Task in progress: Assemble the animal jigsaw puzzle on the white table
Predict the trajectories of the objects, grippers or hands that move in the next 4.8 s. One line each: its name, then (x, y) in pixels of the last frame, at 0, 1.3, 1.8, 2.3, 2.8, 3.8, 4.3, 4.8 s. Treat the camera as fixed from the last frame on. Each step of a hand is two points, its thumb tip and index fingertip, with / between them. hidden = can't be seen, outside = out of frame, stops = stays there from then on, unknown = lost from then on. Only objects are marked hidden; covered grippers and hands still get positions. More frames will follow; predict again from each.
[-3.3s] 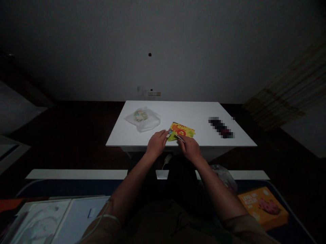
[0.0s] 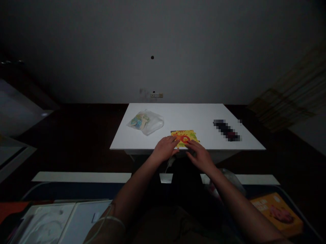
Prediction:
yellow animal puzzle section: (184, 138) (184, 138) (186, 139) (184, 141) (186, 145) (186, 135) (178, 134) (177, 136)
left hand: (179, 151)/(182, 142) (171, 144)/(176, 139) (180, 147)/(185, 141) (179, 150)/(185, 145) (179, 148)/(186, 142) (177, 140)/(176, 140) (176, 137)/(175, 138) (176, 135)/(173, 136)
right hand: (187, 153)/(185, 145) (196, 145)/(192, 140) (196, 146)/(191, 141) (195, 148)/(188, 141) (197, 152)/(192, 149) (188, 135)/(187, 132) (181, 135)/(179, 132) (178, 137)/(176, 135)

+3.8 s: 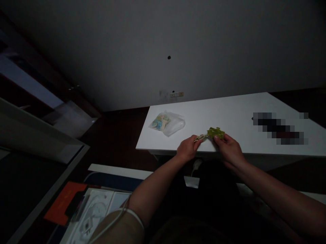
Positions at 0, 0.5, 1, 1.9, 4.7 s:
translucent plastic bag with mixed puzzle pieces: (167, 123) (167, 123) (167, 123) (168, 123) outside
yellow animal puzzle section: (212, 134) (202, 134) (201, 136) (180, 127) hidden
left hand: (201, 141)/(200, 140) (200, 137)/(198, 138) (198, 135)/(196, 136) (169, 129)/(172, 121) (195, 217)/(201, 222)
right hand: (214, 135)/(213, 131) (205, 134)/(203, 132) (201, 137)/(200, 135) (180, 127)/(178, 125) outside

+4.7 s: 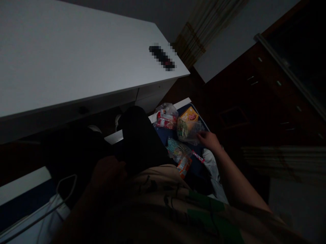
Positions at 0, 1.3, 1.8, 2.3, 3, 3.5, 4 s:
translucent plastic bag with mixed puzzle pieces: (190, 130) (184, 134) stops
clear plastic bag for teal-backed puzzle: (178, 152) (138, 143) (67, 51) (75, 40) (65, 8) outside outside
pile of teal-backed jigsaw pieces: (175, 149) (130, 140) (59, 63) (59, 42) (83, 40) (90, 47) (84, 46)
left hand: (123, 171)/(129, 170) (105, 135)/(98, 114) (53, 61)/(61, 60) (56, 23)/(64, 43) outside outside unknown
right hand: (198, 135)/(197, 138) (133, 112)/(129, 114) unknown

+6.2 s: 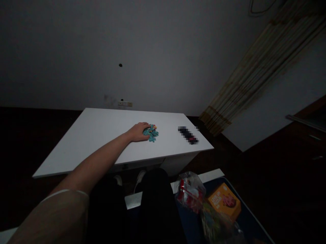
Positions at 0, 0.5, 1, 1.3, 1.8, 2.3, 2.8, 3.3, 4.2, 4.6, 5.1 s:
pile of teal-backed jigsaw pieces: (150, 133) (150, 132) (140, 130) (142, 131) (144, 131) (154, 130) (152, 130) stops
left hand: (148, 137)/(152, 128) (143, 129)/(148, 122) (137, 123)/(138, 120) (138, 124)/(137, 120) (139, 122)/(136, 124) (151, 118)/(150, 121) (140, 132)/(141, 124) (131, 137)/(135, 127) (138, 134)/(140, 129) (138, 134)/(141, 130) (141, 131)/(141, 128)

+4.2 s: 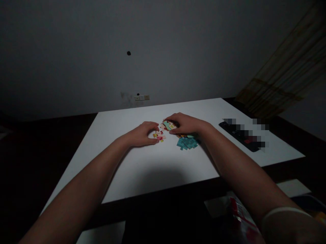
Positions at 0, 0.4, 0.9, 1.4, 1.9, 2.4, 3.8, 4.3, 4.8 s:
pile of teal-backed jigsaw pieces: (177, 134) (178, 131) (177, 132) (177, 133) (178, 132) (176, 131) (177, 132) (178, 132) (183, 131)
left hand: (159, 142)/(162, 132) (159, 141)/(162, 133) (163, 136)/(163, 130) (165, 137)/(169, 125) (162, 127)/(166, 126) (152, 118)/(154, 123) (160, 129)/(160, 124) (164, 139)/(165, 126) (165, 132)/(169, 124)
right hand: (173, 132)/(165, 123) (174, 121)/(169, 112) (175, 124)/(167, 120) (174, 125)/(166, 122) (173, 120)/(170, 118) (176, 119)/(169, 114) (180, 120)/(173, 119) (189, 129)/(182, 123) (195, 122)/(192, 118)

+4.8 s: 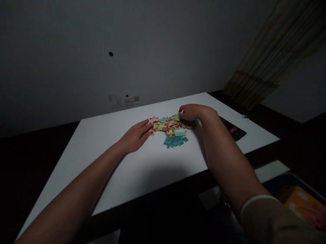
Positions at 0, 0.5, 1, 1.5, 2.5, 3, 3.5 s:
left hand: (151, 134)/(154, 125) (149, 133)/(155, 127) (149, 133)/(155, 128) (148, 133)/(154, 128) (148, 133)/(155, 128) (165, 146)/(172, 139) (184, 169)/(184, 160)
right hand: (181, 119)/(178, 116) (178, 116)/(176, 112) (171, 114)/(171, 112) (184, 119)/(183, 116) (171, 115)/(172, 116) (184, 137)/(182, 134) (191, 134)/(183, 131)

